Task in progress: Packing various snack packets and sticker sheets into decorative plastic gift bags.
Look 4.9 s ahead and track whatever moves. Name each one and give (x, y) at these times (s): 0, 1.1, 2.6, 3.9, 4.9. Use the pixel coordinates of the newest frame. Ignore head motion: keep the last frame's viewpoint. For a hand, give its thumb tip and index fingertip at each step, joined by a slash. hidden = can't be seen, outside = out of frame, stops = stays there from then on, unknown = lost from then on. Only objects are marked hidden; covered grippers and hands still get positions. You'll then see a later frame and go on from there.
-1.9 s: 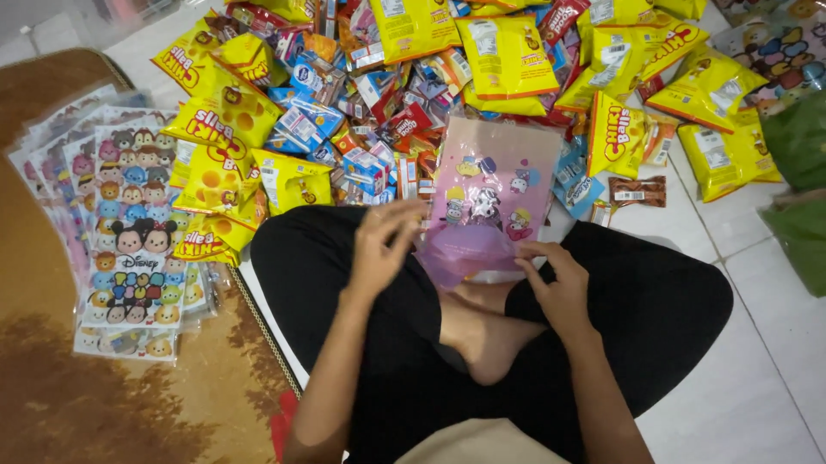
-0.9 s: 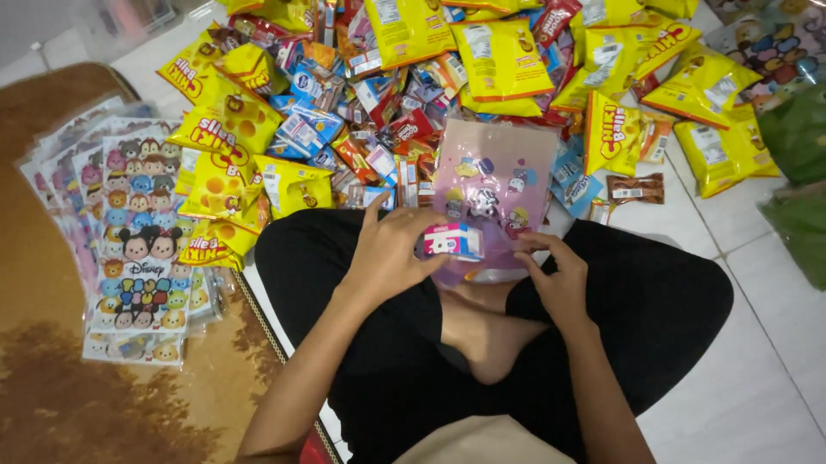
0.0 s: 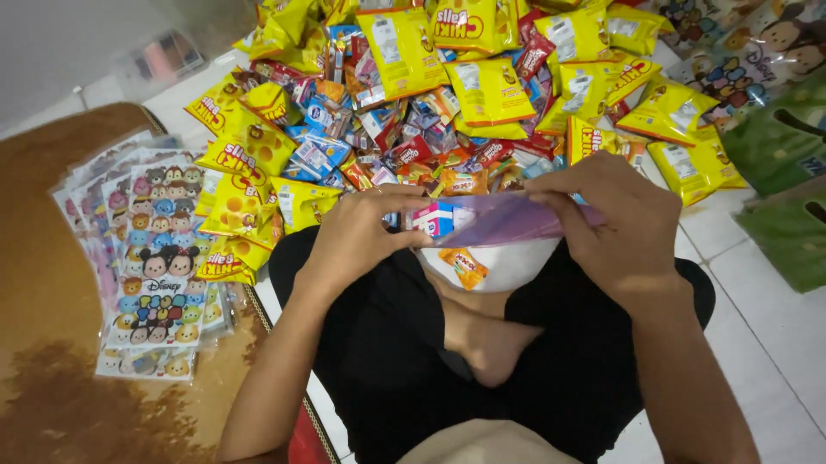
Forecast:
pink cartoon gift bag: (516, 219) (535, 207) (517, 212) (552, 215) (542, 200)
pink and blue milk carton: (436, 220) (465, 194) hidden hidden hidden
small brown wafer packet: (409, 201) (409, 201) (409, 201) (528, 173) hidden
left hand: (431, 242)/(429, 204) (417, 206)/(424, 200) (415, 211)/(397, 183) (525, 176)/(522, 168) (466, 264)/(475, 255)
right hand: (540, 180)/(532, 188) (608, 163)/(599, 171) (595, 177)/(614, 163) (594, 179)/(607, 167) (634, 166)/(660, 143)

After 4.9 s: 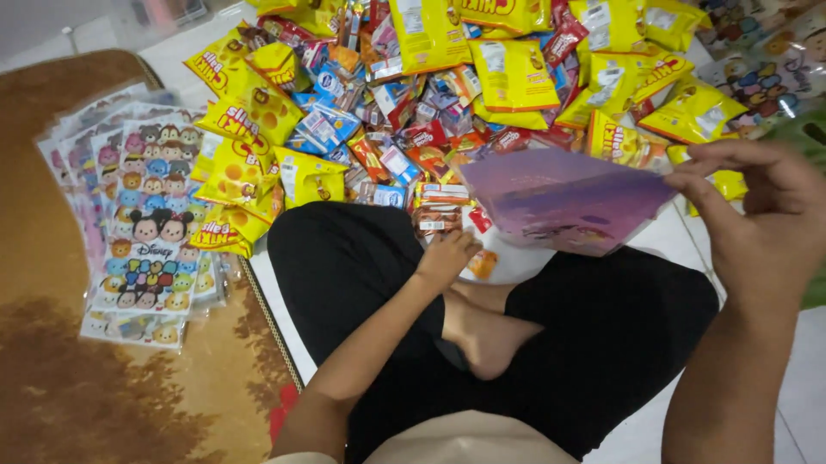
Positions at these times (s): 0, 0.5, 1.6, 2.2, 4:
pink cartoon gift bag: (565, 200) (563, 200) (573, 202) (570, 209) (614, 294)
small orange snack packet: (480, 263) (410, 207) hidden hidden hidden
left hand: (468, 254)/(479, 246) (394, 217)/(393, 203) (421, 132)/(434, 124) (409, 205)/(411, 182) (534, 252)/(585, 201)
right hand: (669, 173)/(702, 151) (657, 171)/(687, 155) (670, 170)/(703, 155) (682, 198)/(716, 177) (734, 405)/(745, 298)

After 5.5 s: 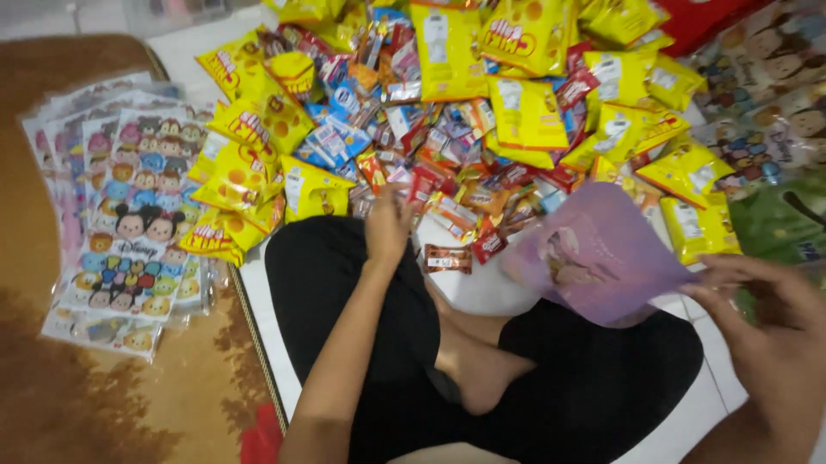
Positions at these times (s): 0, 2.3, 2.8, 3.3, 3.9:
pink cartoon gift bag: (596, 255) hidden (599, 237) (663, 270) (642, 256)
yellow Chiki Balls bag: (237, 173) (226, 164) (260, 93) (701, 245) hidden
left hand: (413, 205)/(405, 189) (251, 183)/(218, 189) (259, 131)/(232, 101) (627, 257)/(711, 189) (602, 278)/(621, 232)

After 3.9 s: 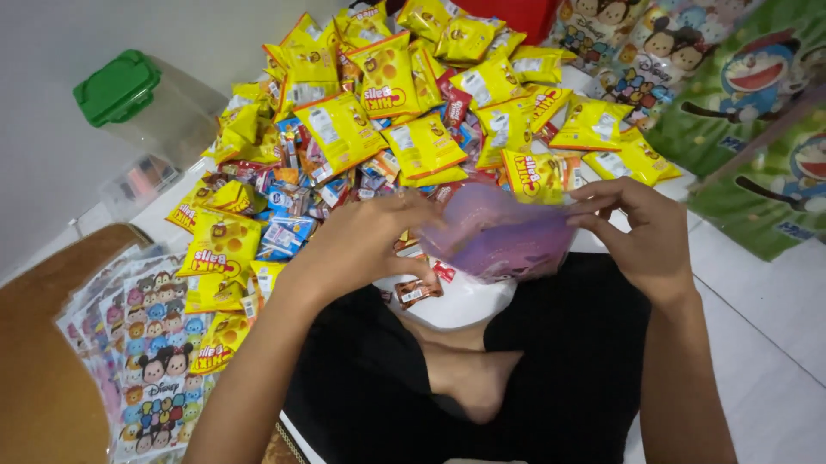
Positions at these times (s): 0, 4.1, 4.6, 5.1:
Disney Tsum Tsum gift bag: (161, 358) (161, 358) (145, 366) (138, 260)
left hand: (438, 271)/(444, 229) (224, 318)/(200, 316) (175, 331)/(163, 335) (140, 301)/(144, 276)

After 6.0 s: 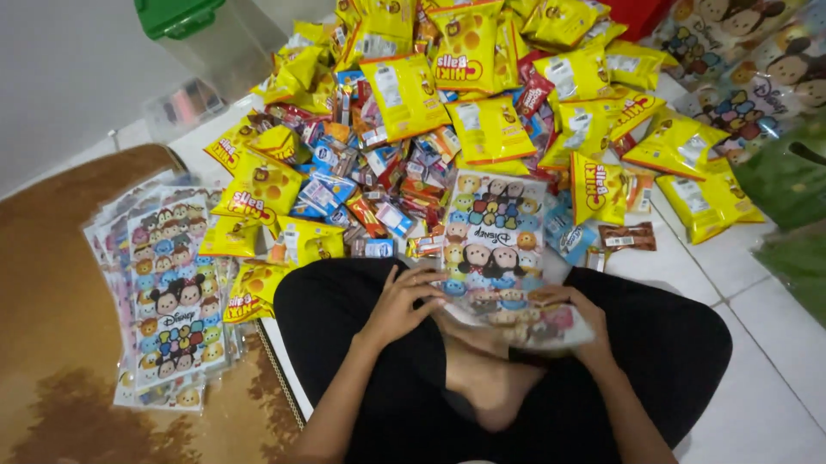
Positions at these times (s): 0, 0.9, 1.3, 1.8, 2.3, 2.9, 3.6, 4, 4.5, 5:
Disney Tsum Tsum gift bag: (497, 258) (493, 253) (494, 252) (497, 252) (496, 250) (487, 249) (500, 254) (509, 252) (517, 254) (517, 254)
pink and blue milk carton: (394, 219) (394, 219) (394, 219) (394, 219) (394, 219) (401, 218) (433, 283) (465, 296) (473, 299) (457, 281)
left hand: (444, 302)/(446, 300) (465, 308)/(465, 270) (464, 288)/(467, 283) (462, 282)/(461, 284) (464, 296)/(475, 257) (400, 218)/(406, 211) (412, 292)/(414, 259) (456, 306)/(456, 269) (468, 313)/(477, 286) (454, 302)/(460, 266)
right hand: (538, 315)/(542, 306) (517, 295)/(524, 281) (526, 284)/(530, 277) (547, 278)/(546, 267) (543, 285)/(529, 289) (516, 283)/(497, 288) (526, 305)/(492, 318) (542, 299)/(509, 291) (563, 303)/(529, 293) (545, 284)/(509, 273)

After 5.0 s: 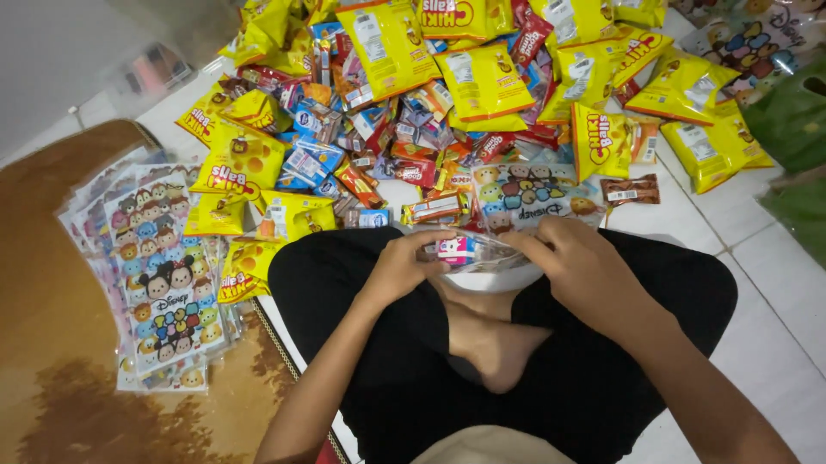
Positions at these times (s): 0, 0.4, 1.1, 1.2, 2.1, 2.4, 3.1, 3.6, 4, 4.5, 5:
Disney Tsum Tsum gift bag: (516, 217) (491, 234) (595, 179) (592, 183) (493, 226) (497, 221) (516, 227) (543, 216) (502, 209) (487, 217) (491, 223)
red Good Time cookie packet: (413, 171) (413, 171) (413, 171) (413, 171) (413, 171) (352, 152) (430, 197) hidden hidden hidden hidden
red and orange wafer packet: (357, 183) (357, 183) (357, 183) (357, 183) (357, 183) hidden hidden hidden hidden (350, 160) (386, 198)
left hand: (453, 270)/(457, 233) (408, 239)/(437, 208) (442, 149)/(471, 109) (404, 140)/(417, 102) (402, 194)/(407, 171) (378, 163)/(350, 148) (421, 202)/(425, 188) (461, 174)/(477, 141) (352, 188)/(366, 170) (355, 168)/(358, 162) (347, 210)/(337, 176)
right hand: (548, 246)/(510, 238) (598, 256)/(537, 217) (784, 112)/(782, 98) (774, 126)/(773, 110) (619, 200)/(619, 159) (611, 202)/(607, 180) (615, 186)/(594, 153) (629, 171)/(610, 135) (613, 178)/(614, 143) (601, 181)/(602, 139) (610, 179)/(596, 140)

